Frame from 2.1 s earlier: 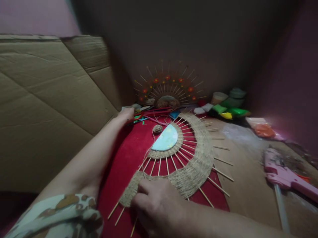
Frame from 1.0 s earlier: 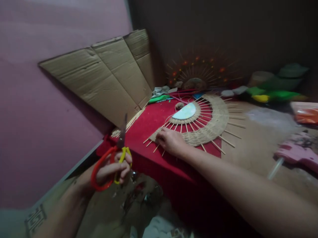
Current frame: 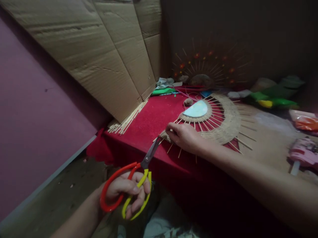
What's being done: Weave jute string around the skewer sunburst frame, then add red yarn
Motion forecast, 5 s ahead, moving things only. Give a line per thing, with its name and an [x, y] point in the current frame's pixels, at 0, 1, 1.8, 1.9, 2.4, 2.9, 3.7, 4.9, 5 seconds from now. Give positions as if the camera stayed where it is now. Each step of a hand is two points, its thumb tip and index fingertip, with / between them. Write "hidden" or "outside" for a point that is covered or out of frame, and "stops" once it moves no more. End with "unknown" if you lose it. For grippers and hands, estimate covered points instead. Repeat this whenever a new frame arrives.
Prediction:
red and yellow scissors: [137, 178] [138, 174] [137, 122] [140, 117] [148, 112] stops
left hand: [138, 191]/[147, 192] [143, 179]/[147, 187] [139, 128]/[130, 127] [142, 123]/[134, 121] [162, 134]/[157, 137] [161, 135]/[158, 137] [158, 136]/[155, 140] [156, 139]/[159, 137] [159, 139]/[160, 139]
right hand: [168, 132]/[167, 134] [169, 134]/[168, 137] [179, 143]/[177, 147] [180, 144]/[177, 147] [178, 144]/[176, 146] [179, 144]/[177, 147] [178, 143]/[177, 147] [178, 143]/[177, 146] [178, 142]/[176, 145]

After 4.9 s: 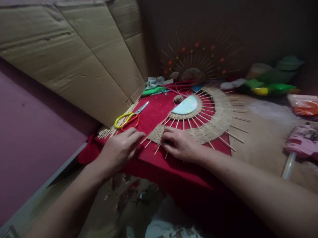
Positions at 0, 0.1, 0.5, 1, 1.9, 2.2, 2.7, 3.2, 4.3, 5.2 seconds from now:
woven jute and skewer sunburst frame: [196, 116] [196, 116] [196, 116] [196, 116] [196, 116] [196, 116] [194, 112] [165, 65] [179, 71] [186, 72]
small ball of jute string: [178, 99] [178, 99] [178, 99] [178, 99] [178, 88] [176, 87] [176, 87] [176, 87] hidden hidden
left hand: [141, 142]/[146, 139] [143, 141]/[146, 141] [162, 144]/[161, 150] [150, 77]/[152, 83] [175, 90]/[176, 84] [179, 104]/[177, 106] [183, 105]/[181, 108] [159, 81]/[159, 76] [182, 94]/[184, 92] [184, 99]/[189, 97]
right hand: [165, 144]/[163, 147] [164, 143]/[162, 146] [164, 138]/[161, 139] [171, 131]/[166, 124] [163, 136]/[164, 139] [159, 148]/[162, 145] [157, 154]/[162, 154] [158, 154]/[165, 157] [202, 95]/[194, 99] [200, 95]/[195, 96]

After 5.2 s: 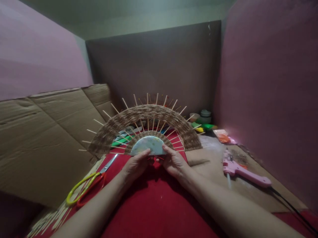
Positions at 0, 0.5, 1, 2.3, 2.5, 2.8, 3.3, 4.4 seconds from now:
woven jute and skewer sunburst frame: [148, 130] [148, 131] [148, 130] [150, 132] [151, 131] [151, 130] [149, 135] [154, 171]
red and yellow scissors: [90, 183] [90, 183] [90, 183] [90, 183] [90, 183] [90, 183] [98, 178] [111, 160]
left hand: [151, 150]/[155, 147] [152, 150]/[155, 146] [151, 149]/[156, 148] [154, 155]/[158, 152] [157, 161]/[161, 155] [132, 160]/[134, 154] [103, 183]/[103, 175] [110, 159]/[111, 155]
right hand: [162, 144]/[159, 145] [162, 144]/[158, 145] [162, 144]/[158, 146] [162, 146]/[162, 147] [164, 145]/[164, 144] [164, 145]/[165, 144] [163, 146]/[165, 145] [170, 169]/[168, 169]

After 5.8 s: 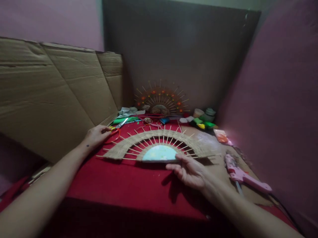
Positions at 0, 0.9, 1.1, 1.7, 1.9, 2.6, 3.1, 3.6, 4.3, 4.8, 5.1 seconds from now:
red yarn ball: hidden [187, 114] [187, 114] [187, 114] [187, 114] [187, 114] [186, 110] [186, 106] [192, 138] [197, 141] [196, 143]
right hand: [174, 155]/[170, 161] [247, 173]/[244, 167] [252, 179]/[244, 171] [254, 181]/[245, 163] [250, 175]/[241, 161] [189, 117]/[190, 118] unknown

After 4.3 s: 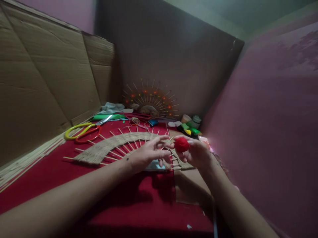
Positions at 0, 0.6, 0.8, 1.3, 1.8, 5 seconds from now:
left hand: [171, 152]/[171, 141] [159, 138]/[156, 141] [150, 129]/[150, 130] [124, 107]/[127, 109] [101, 96]/[106, 97] unknown
right hand: [188, 144]/[176, 139] [188, 146]/[182, 143] [188, 144]/[181, 143] [187, 143]/[182, 142] [187, 143]/[182, 140] [189, 145]/[181, 145]

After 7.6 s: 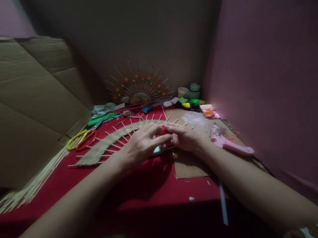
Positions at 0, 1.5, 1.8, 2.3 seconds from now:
red yarn ball: [163, 130] [174, 129] [176, 127] [181, 124]
right hand: [166, 128]/[161, 129] [173, 122]/[168, 122] [175, 120]/[171, 120] [180, 119]/[176, 117]

